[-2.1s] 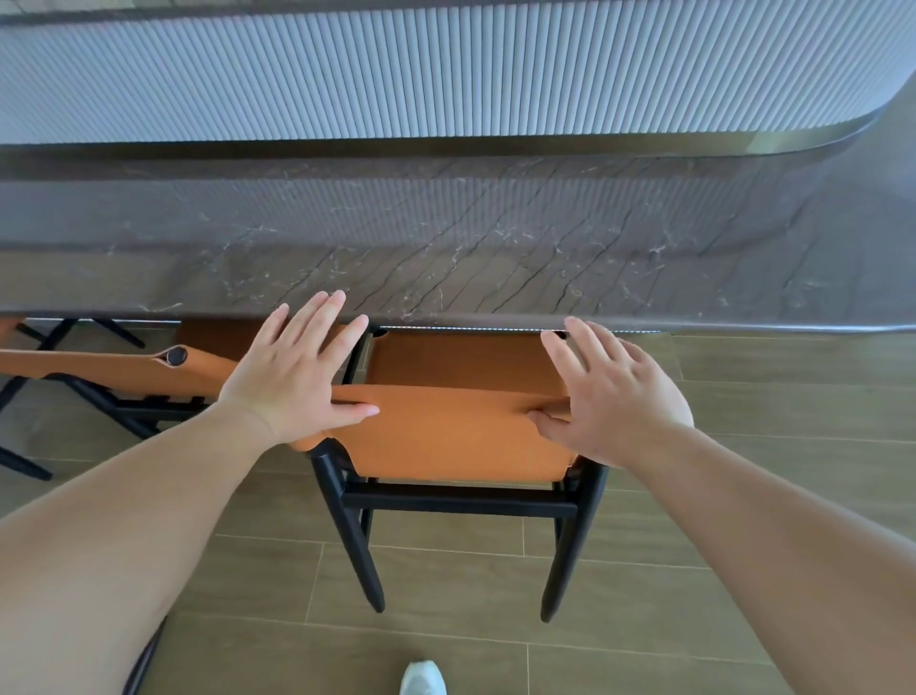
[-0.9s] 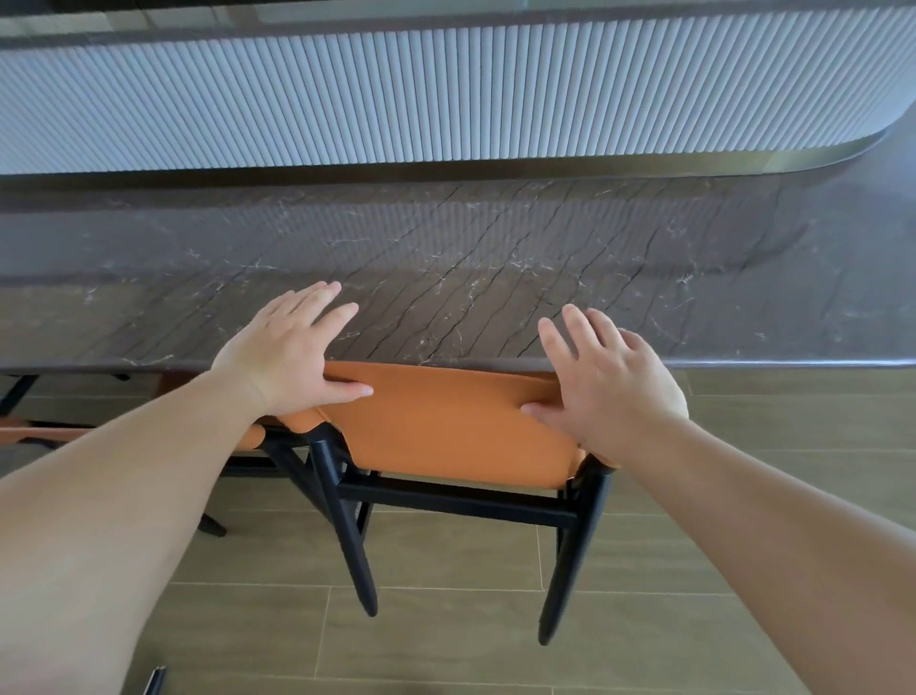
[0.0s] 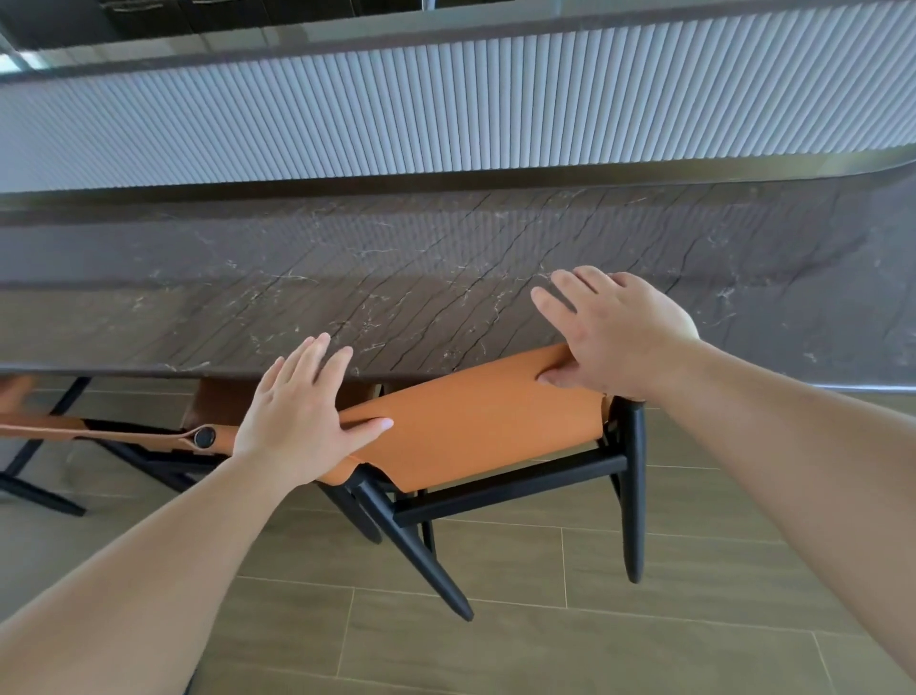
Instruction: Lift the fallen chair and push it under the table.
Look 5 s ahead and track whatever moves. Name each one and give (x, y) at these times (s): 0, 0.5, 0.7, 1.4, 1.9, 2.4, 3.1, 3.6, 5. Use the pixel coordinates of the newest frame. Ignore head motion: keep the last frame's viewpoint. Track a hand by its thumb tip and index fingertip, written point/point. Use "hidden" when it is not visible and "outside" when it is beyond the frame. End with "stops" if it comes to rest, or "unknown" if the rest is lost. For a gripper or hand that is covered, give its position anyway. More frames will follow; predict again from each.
orange leather chair with black legs: (472, 427) (518, 450) (545, 459) (626, 473) (581, 464) (497, 440) (486, 432) (500, 440) (505, 694)
left hand: (390, 415)/(342, 340) (438, 447)/(380, 378) (467, 467)/(404, 396) (549, 466)/(489, 383) (497, 457)/(448, 391) (430, 423)/(398, 362) (428, 428)/(411, 365) (433, 436)/(403, 360) outside
right hand: (533, 371)/(533, 279) (588, 394)/(588, 302) (616, 408)/(617, 317) (691, 429)/(697, 345) (649, 450)/(670, 387) (571, 440)/(604, 386) (578, 439)/(612, 391) (573, 441)/(599, 390) outside

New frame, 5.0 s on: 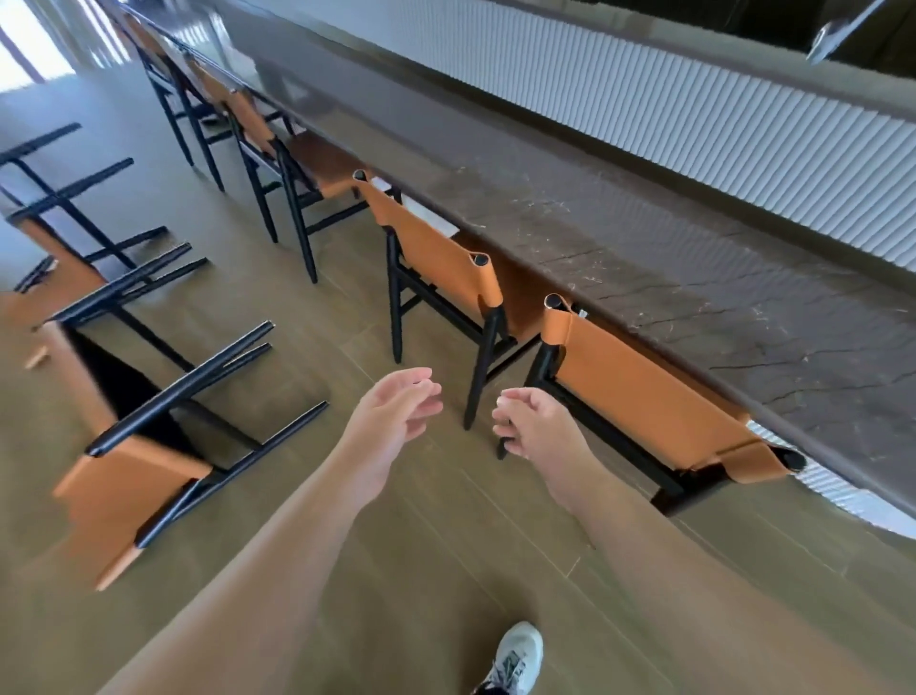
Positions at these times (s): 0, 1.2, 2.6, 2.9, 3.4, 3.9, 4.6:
left hand: (424, 386)/(433, 373) outside outside outside outside outside outside
right hand: (502, 397)/(498, 395) outside outside outside outside outside outside

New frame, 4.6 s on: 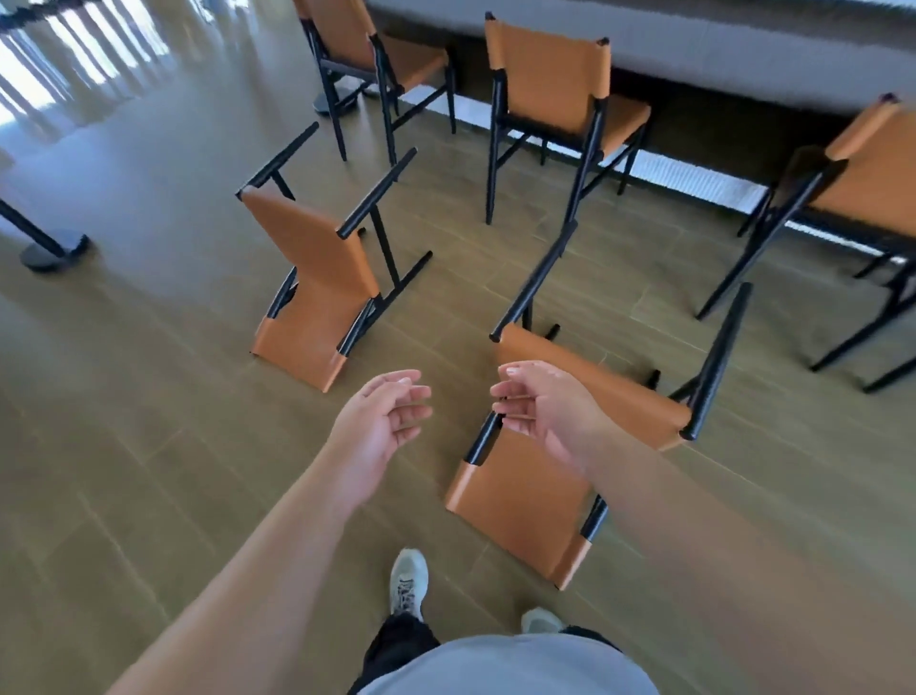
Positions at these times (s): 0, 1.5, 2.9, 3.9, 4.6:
left hand: (404, 385)/(421, 374) (549, 424)/(560, 426) (482, 527)/(508, 508) (478, 521)/(509, 508) (482, 518)/(518, 511)
right hand: (510, 373)/(499, 375) (596, 449)/(588, 445) (529, 558)/(521, 523) (525, 557)/(521, 520) (538, 557)/(530, 518)

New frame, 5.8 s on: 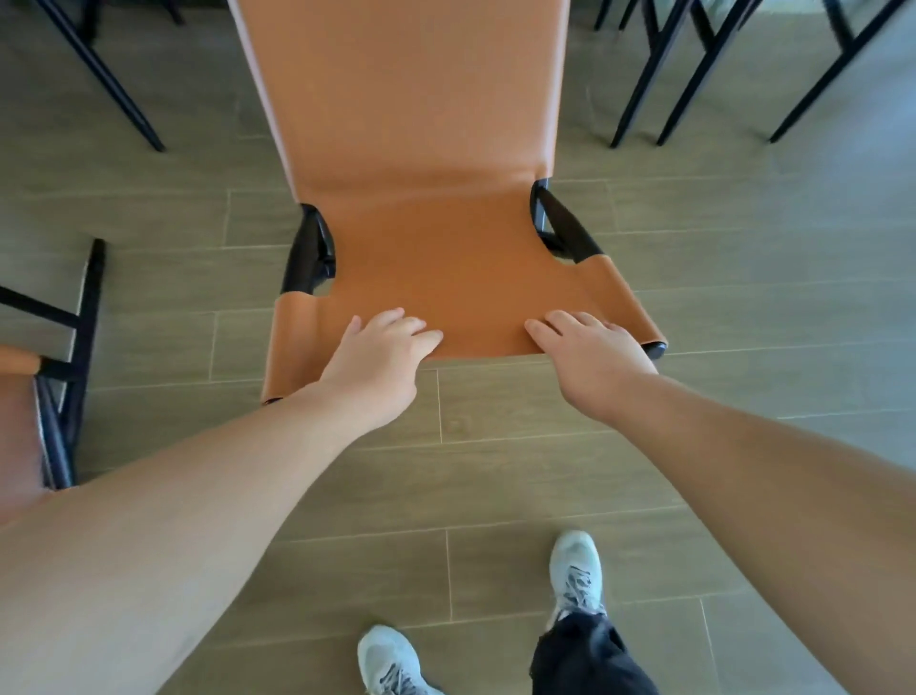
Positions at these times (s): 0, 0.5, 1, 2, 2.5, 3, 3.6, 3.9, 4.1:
orange leather chair with black legs: (429, 201) (445, 40) outside outside outside outside outside outside outside
left hand: (382, 357)/(435, 319) (383, 178)/(383, 184) (368, 83)/(366, 86) outside outside outside outside outside outside
right hand: (572, 357)/(529, 314) (569, 172)/(553, 165) (567, 59)/(547, 47) outside outside outside outside outside outside

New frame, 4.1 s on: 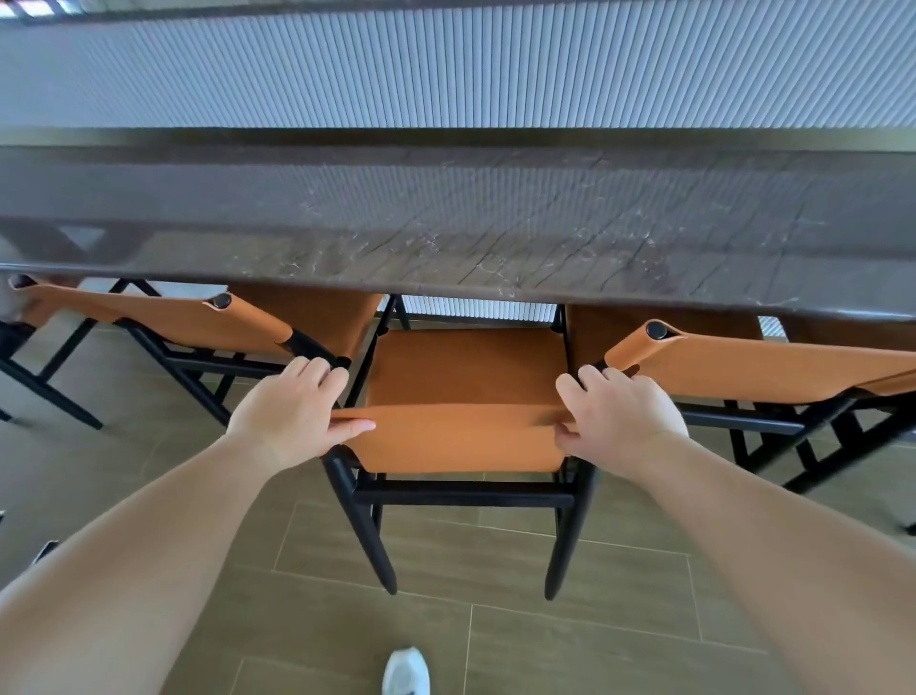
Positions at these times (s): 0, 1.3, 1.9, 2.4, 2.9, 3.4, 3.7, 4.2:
orange leather chair with black legs: (461, 427) (426, 326) (461, 322) (476, 320) (447, 309) (422, 309) (418, 321) (428, 318)
left hand: (369, 423)/(328, 387) (356, 275)/(330, 250) (394, 284)/(346, 269) (418, 278)/(372, 265) (386, 262)/(358, 230) (354, 263)/(333, 229) (349, 278)/(332, 239) (357, 278)/(334, 241)
right hand: (551, 417)/(566, 391) (502, 295)/(523, 273) (544, 272)/(559, 252) (565, 272)/(584, 256) (525, 275)/(542, 264) (488, 293)/(502, 287) (498, 323)/(507, 314) (506, 297)/(519, 290)

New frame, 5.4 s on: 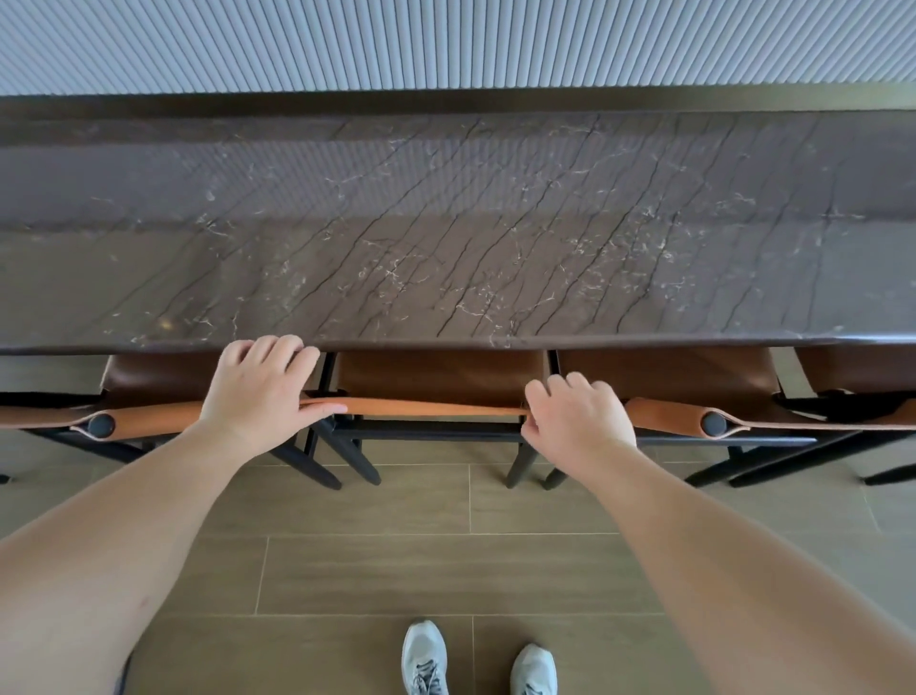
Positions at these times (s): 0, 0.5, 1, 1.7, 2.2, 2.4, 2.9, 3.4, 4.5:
orange leather chair with black legs: (437, 406) (431, 405) (433, 398) (413, 393) (413, 393) (413, 393) (413, 393) (413, 393) hidden
left hand: (344, 403)/(296, 362) (346, 405)/(310, 352) (339, 408)/(318, 346) (227, 600)/(247, 577) outside outside unknown
right hand: (526, 409)/(539, 401) (529, 409)/(542, 403) (521, 434)/(532, 406) (488, 554)/(471, 537) outside outside unknown

